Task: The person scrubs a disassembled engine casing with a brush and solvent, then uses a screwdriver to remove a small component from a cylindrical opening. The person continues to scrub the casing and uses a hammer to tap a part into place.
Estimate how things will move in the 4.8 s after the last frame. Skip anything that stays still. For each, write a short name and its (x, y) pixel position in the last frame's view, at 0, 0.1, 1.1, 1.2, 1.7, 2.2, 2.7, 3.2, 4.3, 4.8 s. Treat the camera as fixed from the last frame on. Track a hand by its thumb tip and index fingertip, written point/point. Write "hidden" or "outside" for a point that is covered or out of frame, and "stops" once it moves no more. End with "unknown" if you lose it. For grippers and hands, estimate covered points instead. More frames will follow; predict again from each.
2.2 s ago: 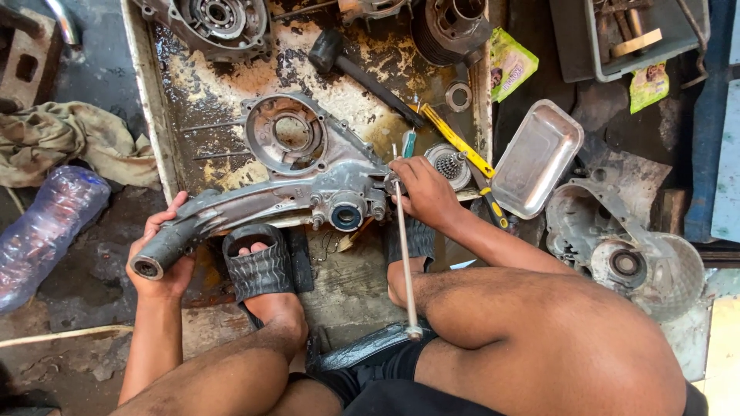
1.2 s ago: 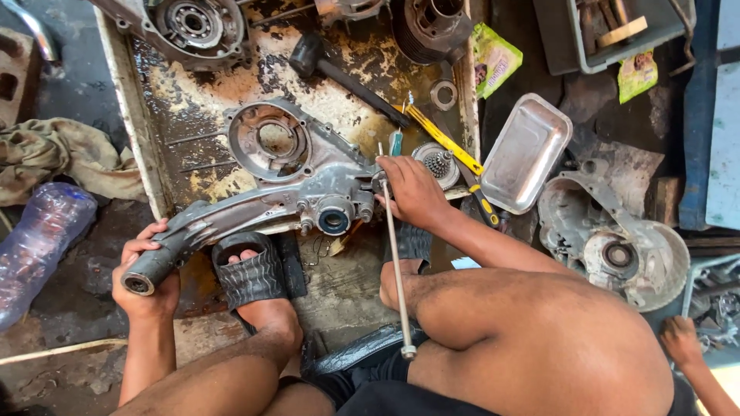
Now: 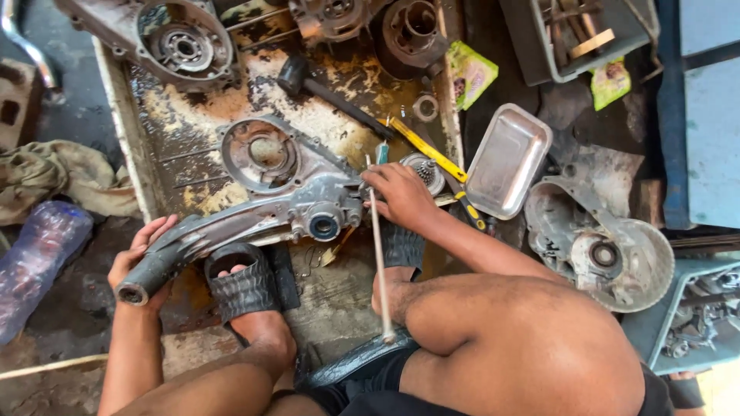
long threaded metal rod: (379, 259) (387, 257) (386, 257) (386, 257) (399, 257) (395, 250) (399, 247) (397, 248) (398, 254) (398, 254)
left hand: (139, 249)/(163, 223) (137, 254)/(167, 232) (127, 265)/(158, 264) (127, 266)/(157, 266) (143, 272)/(163, 243) (152, 262)/(174, 219) (155, 238)/(179, 216) (163, 237)/(186, 216) (178, 242)/(198, 225) (154, 255)/(171, 247)
right hand: (368, 205)/(362, 177) (370, 205)/(363, 176) (420, 156)/(423, 144) (409, 154)/(412, 143) (365, 166)/(361, 172) (365, 169)/(361, 171) (369, 168)/(359, 169) (369, 173)/(360, 170) (390, 169)/(376, 162) (396, 155)/(393, 155)

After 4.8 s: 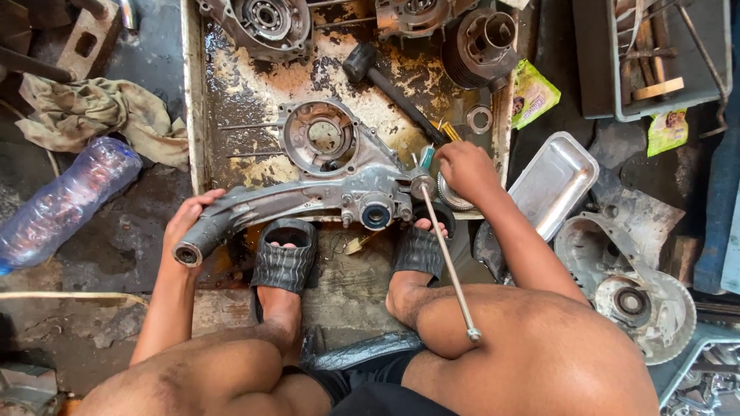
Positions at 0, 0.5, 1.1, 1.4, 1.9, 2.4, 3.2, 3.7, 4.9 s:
grey metal engine casing with long arm: (333, 187) (328, 185) (313, 179) (306, 180) (296, 185) (302, 180) (308, 182) stops
small teal-handled screwdriver: (428, 156) (421, 161) (433, 143) (437, 134) (397, 197) (390, 203) (395, 211) (392, 211) (389, 208)
left hand: (197, 210)/(213, 205) (191, 225)/(207, 217) (184, 224)/(204, 219) (180, 224)/(207, 220) (187, 245)/(199, 232) (190, 244)/(197, 232) stops
right hand: (443, 161)/(440, 161) (429, 158)/(427, 158) (438, 152)/(433, 139) (438, 138)/(447, 129) (409, 201)/(411, 192) (432, 210)/(398, 198) (443, 221)/(397, 200) (411, 228)/(399, 234) (419, 210)/(398, 213)

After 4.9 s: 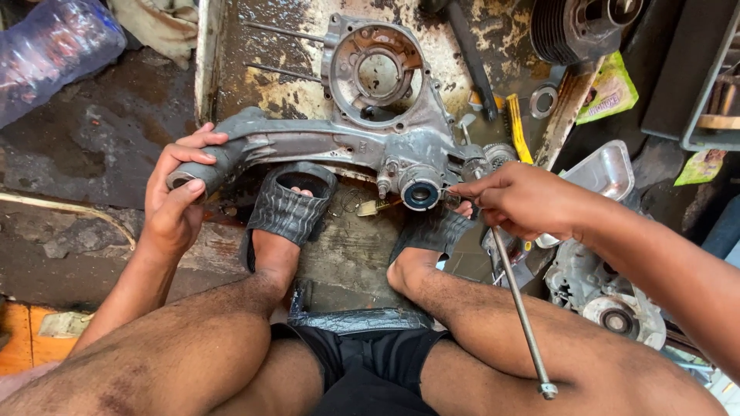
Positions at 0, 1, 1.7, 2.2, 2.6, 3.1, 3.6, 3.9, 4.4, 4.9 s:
grey metal engine casing with long arm: (375, 142) (376, 138) (397, 133) stops
long threaded metal rod: (509, 274) (509, 274) (549, 325) (537, 320) (566, 330) (704, 274) (568, 125) (485, 93) (410, 72) (367, 72)
small teal-handled screwdriver: (450, 191) (467, 212) (508, 292) (510, 322) (541, 347) (551, 240) (559, 148) (552, 88) (615, 65) (560, 80)
left hand: (199, 182)/(209, 164) (187, 179)/(210, 159) (315, 161)/(325, 150) (495, 189)/(482, 189) (498, 193)/(495, 199) (514, 198)/(558, 180) (473, 133)/(481, 111) (445, 111)/(448, 86) (393, 83)/(396, 61) (378, 88)/(371, 68)
right hand: (483, 202)/(450, 195) (472, 226)/(478, 213) (504, 299)/(503, 273) (514, 313)/(511, 284) (533, 329)/(533, 300) outside (612, 107)/(557, 114) (538, 104)/(523, 114) (599, 82)/(575, 72) (546, 104)/(533, 84)

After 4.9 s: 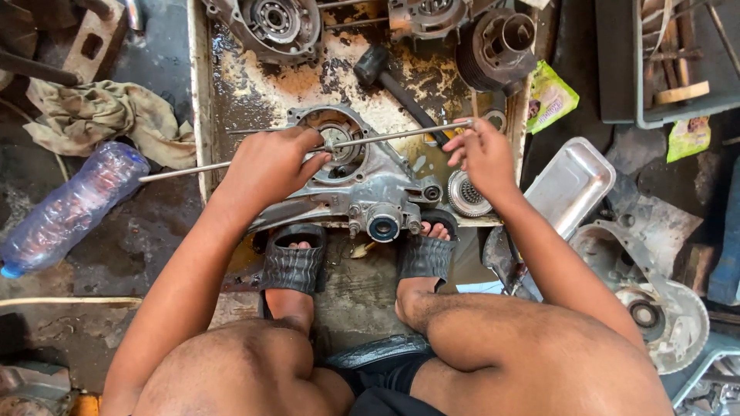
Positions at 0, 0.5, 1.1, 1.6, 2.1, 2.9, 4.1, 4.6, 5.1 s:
long threaded metal rod: (312, 150) (268, 152) (276, 96) (272, 97) (289, 96) (282, 104) (253, 95) stops
small teal-handled screwdriver: (475, 113) (393, 167) (429, 168) (438, 159) (452, 130) (439, 96) (405, 84) (409, 88) (433, 84)
left hand: (322, 159)/(315, 147) (365, 162)/(365, 150) (399, 92)/(391, 72) (401, 97)/(404, 62) (338, 68)/(351, 60) (304, 103)/(294, 107) (291, 88)/(294, 98) (297, 83)/(300, 98) (297, 86)/(288, 108)
right hand: (470, 134)/(456, 121) (395, 179)/(382, 141) (417, 170)/(405, 168) (425, 163)/(413, 161) (446, 140)/(433, 145) (425, 92)/(423, 88) (405, 90)/(412, 100) (409, 94)/(407, 97) (424, 89)/(423, 105)

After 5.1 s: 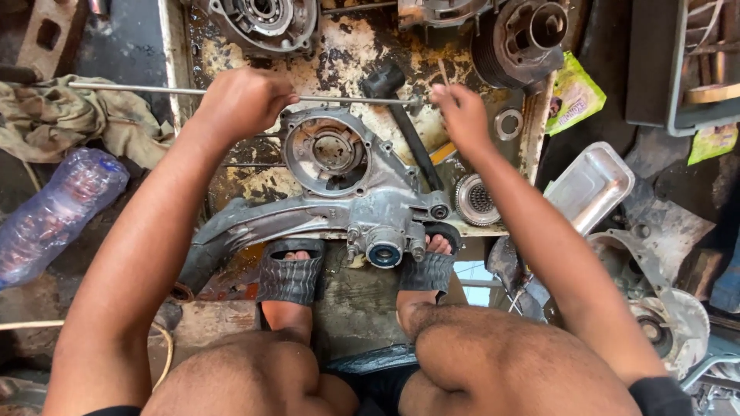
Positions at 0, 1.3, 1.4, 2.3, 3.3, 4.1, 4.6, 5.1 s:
long threaded metal rod: (245, 94) (331, 79) stops
small teal-handled screwdriver: (446, 83) (445, 137) (444, 133) (182, 303) (187, 286) (181, 280) (176, 285) (172, 291)
left hand: (290, 87)/(280, 113) (122, 244)/(147, 225) (94, 269)/(123, 245) (153, 313)/(142, 298) (149, 308)/(137, 296) (141, 315)/(147, 274) (148, 319)/(153, 283) (152, 295)/(169, 285)
right hand: (436, 89)/(434, 107) (434, 138)/(442, 140) (433, 140)/(442, 140) (246, 321)/(189, 304) (228, 321)/(189, 293) (204, 308)/(189, 286) (124, 315)/(128, 304) (190, 318)/(156, 297)

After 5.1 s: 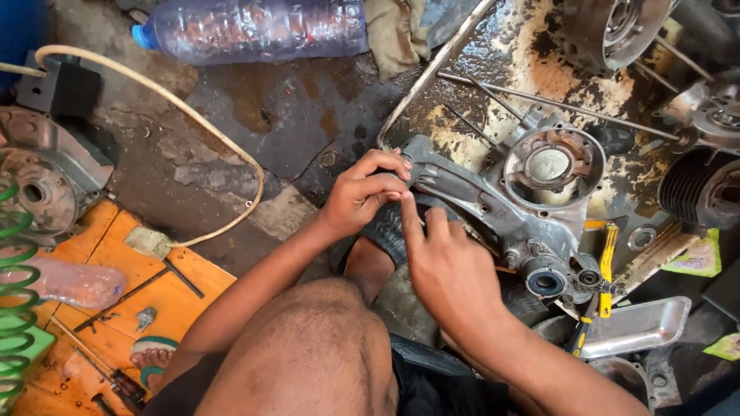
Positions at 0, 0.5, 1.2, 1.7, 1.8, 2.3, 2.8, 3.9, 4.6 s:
grey metal engine casing with long arm: (524, 221) (524, 221) (524, 223) (530, 223) (532, 221) (538, 213) (524, 221) (521, 218) (516, 220)
small teal-handled screwdriver: (401, 199) (400, 202) (396, 189) (394, 186) (393, 184) (394, 187) (395, 190) (348, 210) (361, 203)
left hand: (403, 195)/(410, 194) (408, 202)/(406, 170) (417, 191)/(407, 175) (415, 192)/(408, 176) (417, 193)/(409, 177) (417, 191)/(409, 177) (372, 198)/(385, 174) (338, 216)/(318, 239) (348, 201)/(318, 214)
right hand: (426, 240)/(408, 200) (415, 239)/(399, 199) (422, 230)/(405, 190) (422, 210)/(399, 194) (422, 204)/(398, 194) (420, 198)/(413, 205) (395, 245)/(399, 196) (383, 207)/(367, 157) (366, 203)/(371, 173)

